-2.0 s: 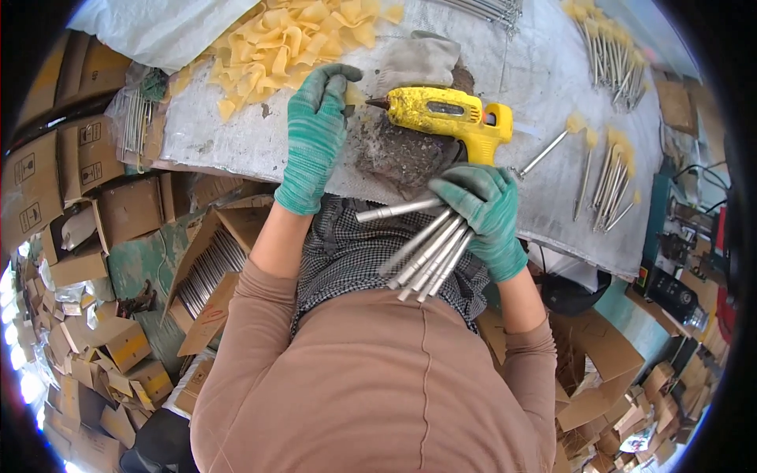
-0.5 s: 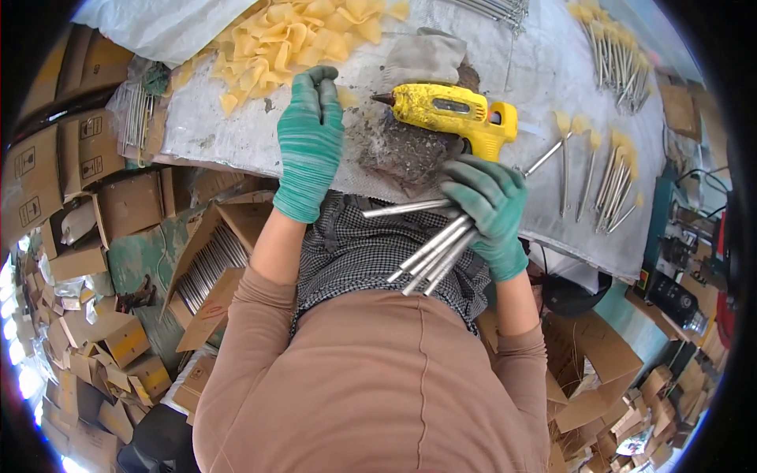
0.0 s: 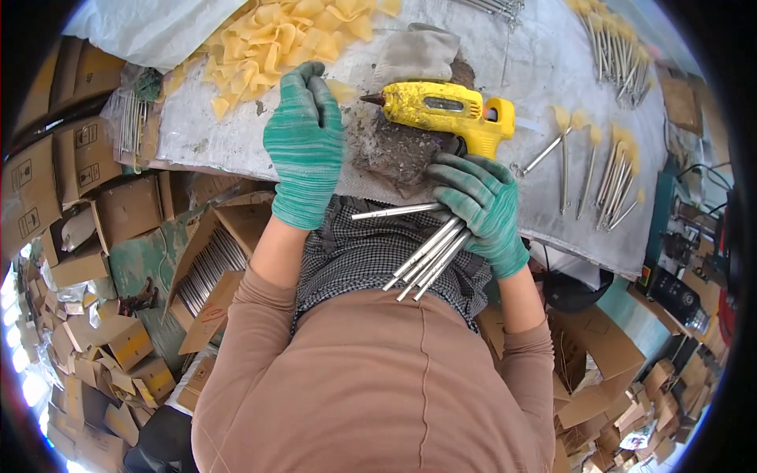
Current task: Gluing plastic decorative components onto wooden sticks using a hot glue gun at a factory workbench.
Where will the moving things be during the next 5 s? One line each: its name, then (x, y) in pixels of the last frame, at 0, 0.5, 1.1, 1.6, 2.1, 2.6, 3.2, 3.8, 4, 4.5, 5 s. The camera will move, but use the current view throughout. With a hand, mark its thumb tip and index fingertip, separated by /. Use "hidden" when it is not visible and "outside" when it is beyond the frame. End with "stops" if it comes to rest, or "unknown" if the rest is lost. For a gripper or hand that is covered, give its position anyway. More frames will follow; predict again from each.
bunch of silver sticks: (433, 248) (433, 254) (411, 201) (420, 201) (507, 187) (577, 175) (431, 246) (417, 195) (416, 207) (451, 203) (541, 146)
yellow plastic petal: (341, 91) (347, 92) (352, 102) (371, 116) (468, 85) (567, 115) stops
yellow plastic petal: hidden hidden hidden hidden hidden (331, 100) (351, 96) (350, 109) (358, 122) (400, 116) (544, 105)
silver stick: (396, 210) (397, 210) (398, 139) (411, 153) (490, 137) (524, 153) (564, 174) stops
silver stick: hidden hidden hidden hidden hidden hidden (399, 215) (396, 139) (399, 147) (443, 149) (548, 142)
left hand: (323, 82)/(322, 70) (332, 77)/(338, 66) (332, 85)/(340, 79) (355, 103)/(363, 84) (326, 88)/(320, 74) (319, 95)/(325, 87) (343, 78)/(354, 82) (345, 86)/(355, 90) (356, 100)/(356, 91) (361, 98)/(360, 82) (268, 67)/(265, 55)
right hand: (432, 214)/(444, 194) (434, 221)/(441, 201) (443, 195)/(429, 146) (451, 195)/(433, 153) (505, 185)/(511, 156) (542, 179)/(550, 165) (441, 219)/(442, 198) (430, 197)/(430, 144) (434, 205)/(434, 153) (460, 198)/(472, 155) (533, 164)/(534, 152)

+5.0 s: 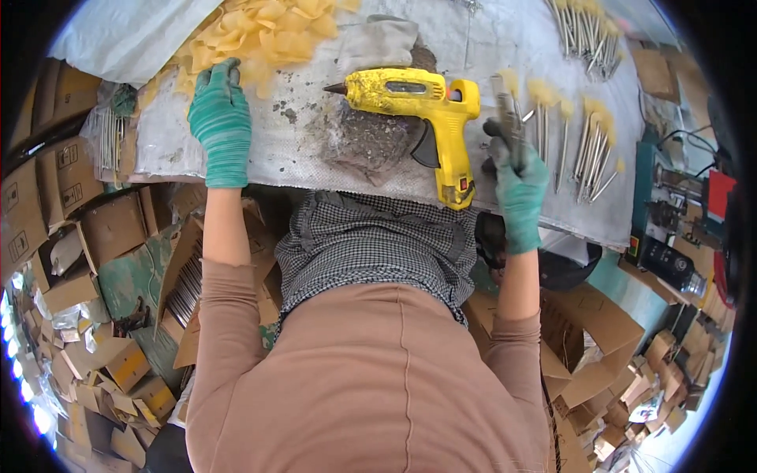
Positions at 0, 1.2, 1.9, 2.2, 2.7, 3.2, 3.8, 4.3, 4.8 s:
bunch of silver sticks: (510, 124) (407, 228) (386, 172) (400, 160) (500, 134) (399, 219) (403, 214) (387, 190) (500, 127)
yellow plastic petal: (507, 82) (552, 96) (552, 96) (552, 96) hidden hidden hidden hidden hidden
yellow plastic petal: hidden (315, 86) (332, 110) (359, 99) (542, 85) stops
yellow plastic petal: hidden hidden (269, 92) (269, 92) (289, 92) (310, 93) (315, 87) (323, 106) (470, 75)
silver stick: (516, 118) (557, 148) stops
silver stick: hidden (365, 193) (361, 136) (402, 131) (527, 130) stops
silver stick: hidden hidden hidden hidden hidden (370, 194) (372, 189) (364, 133) (491, 112)
left hand: (235, 74)/(232, 62) (303, 69)/(317, 69) (317, 85)/(327, 85) (317, 96)/(322, 85) (286, 91)/(275, 70) (298, 76)/(309, 70) (308, 65)/(320, 69) (316, 84)/(324, 84) (244, 100)/(247, 87)
right hand: (503, 142)/(504, 131) (415, 203)/(413, 181) (420, 181)/(402, 131) (443, 166)/(436, 136) (496, 161)/(507, 137) (404, 200)/(413, 174) (404, 191)/(404, 164) (400, 167)/(394, 136) (499, 154)/(506, 128)

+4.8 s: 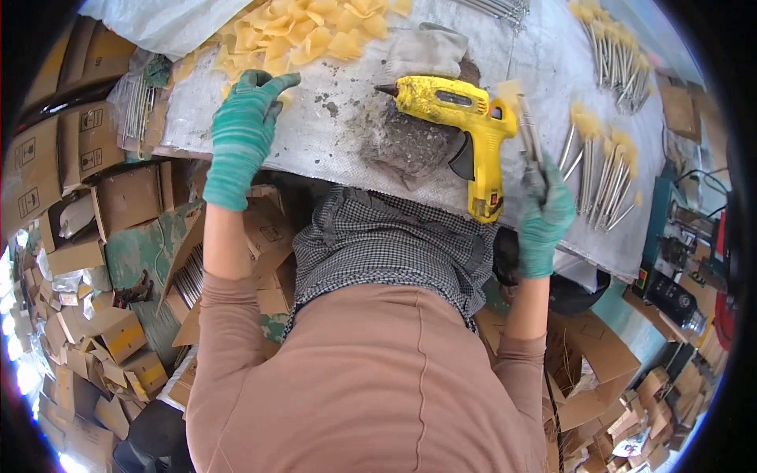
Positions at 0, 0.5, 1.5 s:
bunch of silver sticks: (532, 148) (430, 232) (428, 185)
yellow plastic petal: (511, 93) (556, 95) (556, 95)
yellow plastic petal: (284, 99) (355, 87) (366, 97)
silver stick: (528, 132) (553, 147) (553, 147)
silver stick: hidden (398, 200) (414, 134)
left hand: (285, 87)/(290, 74) (342, 71)/(354, 68) (352, 77)/(362, 80)
right hand: (528, 173)/(538, 149) (432, 206)/(440, 182) (444, 175)/(447, 149)

